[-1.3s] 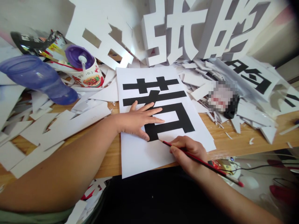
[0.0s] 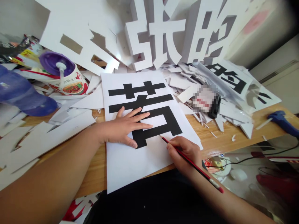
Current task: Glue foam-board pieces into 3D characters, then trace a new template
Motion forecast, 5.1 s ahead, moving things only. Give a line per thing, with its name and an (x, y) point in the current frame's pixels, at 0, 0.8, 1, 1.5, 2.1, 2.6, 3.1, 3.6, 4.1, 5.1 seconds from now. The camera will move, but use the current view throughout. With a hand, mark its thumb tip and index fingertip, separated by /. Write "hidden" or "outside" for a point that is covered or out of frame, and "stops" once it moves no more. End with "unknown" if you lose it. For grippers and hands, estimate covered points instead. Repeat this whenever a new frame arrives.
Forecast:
red and black pencil: (190, 162) (201, 158) (199, 152) (173, 117) (167, 121) (167, 123) (168, 122) (169, 121) (168, 121) (170, 153)
left hand: (137, 147)/(151, 128) (139, 146)/(152, 124) (138, 146)/(151, 121) (138, 148)/(146, 113) (138, 150)/(143, 111) stops
right hand: (171, 144)/(170, 150) (180, 141)/(178, 145) (171, 137)/(172, 137) (153, 116)/(157, 118) (148, 121)/(151, 124) (149, 122)/(153, 125) (150, 124)/(155, 127) (151, 125)/(155, 128) (150, 124)/(156, 127) (150, 139)/(151, 144)

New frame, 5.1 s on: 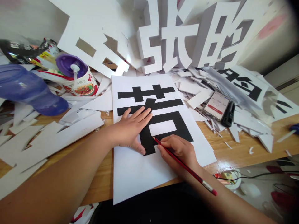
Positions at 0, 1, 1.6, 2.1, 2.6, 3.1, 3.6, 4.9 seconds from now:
red and black pencil: (183, 164) (189, 165) (197, 162) (206, 158) (211, 151) (204, 123) (204, 123) (199, 119)
left hand: (146, 155)/(152, 115) (146, 155)/(152, 114) (147, 155)/(152, 114) (147, 155)/(152, 114) (146, 154)/(157, 127) (142, 152)/(156, 123) (143, 151)/(155, 121) (155, 153)/(163, 126)
right hand: (160, 146)/(162, 151) (168, 143)/(170, 150) (175, 141)/(174, 146) (183, 138)/(183, 142) (187, 134)/(188, 137) (183, 119)/(185, 123) (183, 120)/(186, 124) (184, 115)/(188, 119)

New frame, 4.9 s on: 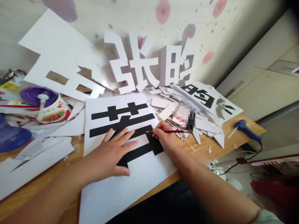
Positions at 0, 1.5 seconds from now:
red and black pencil: (165, 132) (172, 132)
left hand: (130, 171)/(137, 142) (148, 177)/(149, 151)

